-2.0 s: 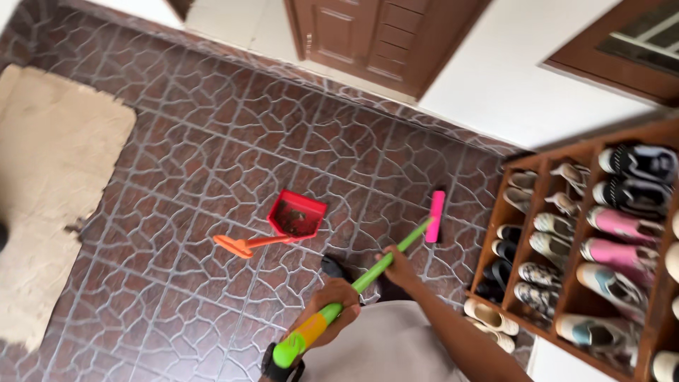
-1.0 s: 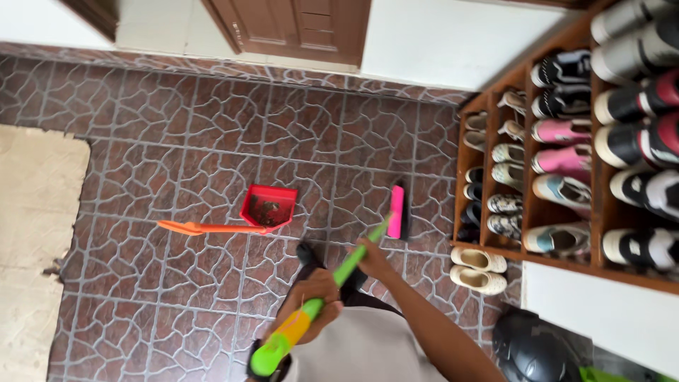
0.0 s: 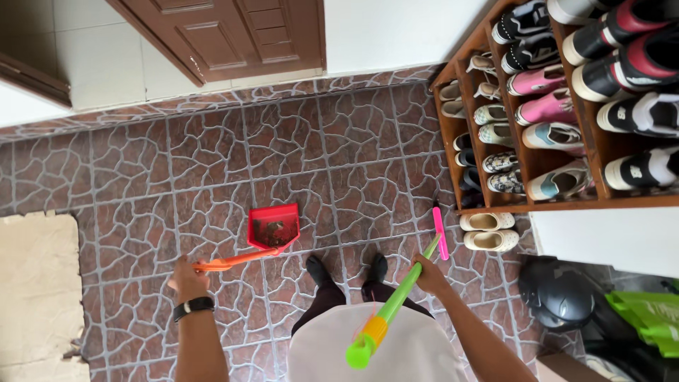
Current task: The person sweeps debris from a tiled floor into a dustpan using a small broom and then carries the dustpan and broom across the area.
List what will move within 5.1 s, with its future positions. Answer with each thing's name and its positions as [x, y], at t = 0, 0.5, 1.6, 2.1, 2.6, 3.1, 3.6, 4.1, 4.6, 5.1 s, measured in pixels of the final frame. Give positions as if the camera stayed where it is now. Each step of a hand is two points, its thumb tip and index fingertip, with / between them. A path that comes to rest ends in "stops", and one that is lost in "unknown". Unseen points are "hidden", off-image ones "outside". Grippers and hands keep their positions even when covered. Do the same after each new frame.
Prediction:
green-handled broom with pink head: [405, 286] [383, 296] [371, 298] [359, 271] [327, 258] [383, 279] [389, 287] [398, 284] [414, 298] [445, 298]
red dustpan with long orange handle: [272, 231] [272, 223] [268, 183] [275, 185] stops
left hand: [183, 250]/[177, 267] [179, 231]/[194, 233] [194, 146]/[178, 133] [342, 311]/[332, 300] [302, 324]/[285, 310] [394, 306]/[381, 301] [379, 325]/[363, 318] [409, 319]/[394, 317] [430, 322]/[418, 321] [465, 320]/[464, 313]
right hand: [407, 268]/[411, 263] [385, 277]/[388, 273] [371, 280]/[375, 277] [369, 258]/[374, 255] [330, 245]/[337, 245] [377, 262]/[381, 265] [391, 284]/[391, 278] [389, 267]/[392, 263] [412, 297]/[414, 283] [439, 291]/[446, 273]

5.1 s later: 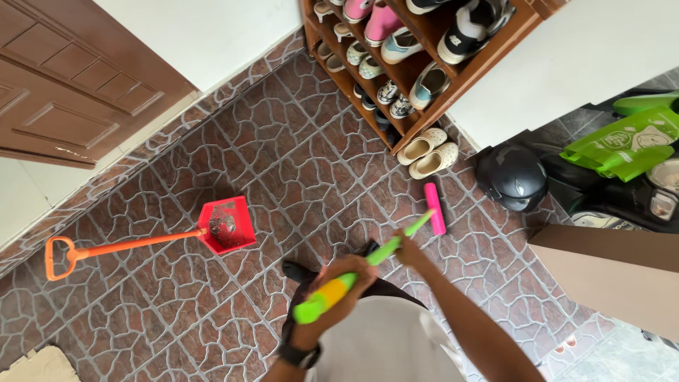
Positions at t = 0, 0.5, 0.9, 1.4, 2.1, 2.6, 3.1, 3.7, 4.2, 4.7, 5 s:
green-handled broom with pink head: [380, 255] [406, 256] [371, 258] [360, 287] [297, 309] [399, 311] [453, 310] [424, 290] [472, 301] [389, 290] [381, 312]
left hand: [372, 276]/[368, 271] [408, 281]/[395, 284] [364, 282]/[354, 279] [330, 323]/[326, 316] outside [387, 339]/[378, 340] [469, 356]/[461, 344] [452, 337]/[436, 339] [494, 350]/[477, 339] [411, 373]/[391, 368] outside
right hand: [391, 244]/[388, 226] [410, 243]/[415, 227] [382, 248]/[382, 232] [373, 272]/[381, 256] [302, 285]/[315, 282] [394, 289]/[404, 288] [448, 295]/[451, 287] [413, 270]/[420, 263] [463, 284]/[469, 277] [375, 268]/[382, 266] [378, 285]/[384, 283]

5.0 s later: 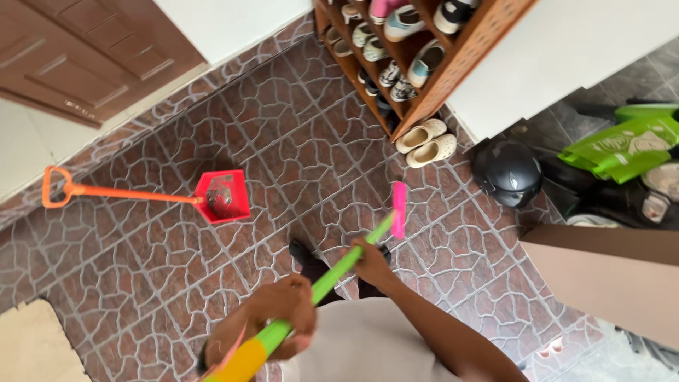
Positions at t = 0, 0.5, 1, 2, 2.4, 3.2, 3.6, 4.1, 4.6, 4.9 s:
green-handled broom with pink head: [337, 272] [324, 268] [220, 287] [254, 262] [210, 250] [269, 220] [299, 168] [258, 205] [275, 198] [234, 231]
left hand: [311, 344]/[297, 335] [304, 305]/[288, 302] [118, 362]/[119, 361] [187, 292]/[181, 295] [152, 299]/[131, 311] [238, 243]/[221, 255] [273, 190]/[268, 190] [239, 229]/[216, 242] [236, 216]/[221, 219] [212, 269]/[187, 288]
right hand: [346, 258]/[352, 256] [329, 254]/[336, 253] [247, 272]/[261, 266] [287, 239]/[295, 235] [235, 243]/[242, 237] [287, 217]/[290, 210] [318, 164]/[316, 149] [275, 209]/[279, 203] [290, 194]/[292, 181] [255, 233]/[261, 226]

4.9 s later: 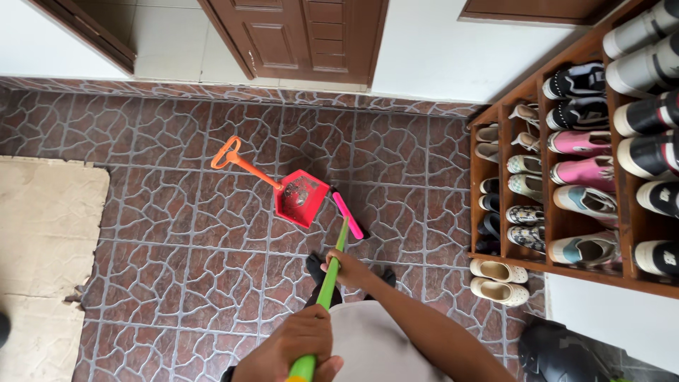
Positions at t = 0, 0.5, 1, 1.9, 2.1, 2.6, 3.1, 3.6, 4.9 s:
green-handled broom with pink head: [330, 279] [364, 290] [292, 275] [287, 264] [322, 272] [306, 242] [429, 220] [484, 209] [432, 144]
red dustpan with long orange handle: [297, 195] [297, 195] [297, 195] [297, 195] [297, 195] [297, 195] [297, 176] [311, 161] [338, 111]
left hand: [341, 360]/[310, 360] [339, 316]/[332, 319] [266, 380]/[245, 375] [232, 336]/[218, 343] [279, 311]/[263, 312] [252, 258]/[252, 232] [243, 146]/[236, 137] [231, 126]/[229, 132] [446, 133]/[446, 103]
right hand: [324, 270]/[332, 266] [373, 277]/[384, 274] [290, 261]/[301, 255] [309, 253]/[308, 242] [338, 264]/[343, 256] [315, 239]/[322, 236] [419, 196]/[419, 200] [460, 187]/[460, 189] [436, 152]/[441, 147]

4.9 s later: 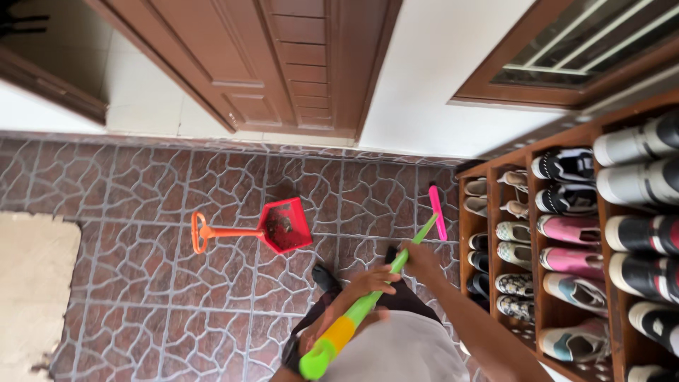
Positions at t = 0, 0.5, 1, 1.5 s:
green-handled broom with pink head: [386, 278] [359, 269] [418, 245] [344, 282]
left hand: [390, 322]/[388, 292] [391, 300]/[370, 310] [425, 260]/[420, 258] [365, 327]/[348, 336]
right hand: [397, 256]/[402, 249] [342, 263]/[350, 259] [418, 239]/[415, 221] [339, 269]/[344, 262]

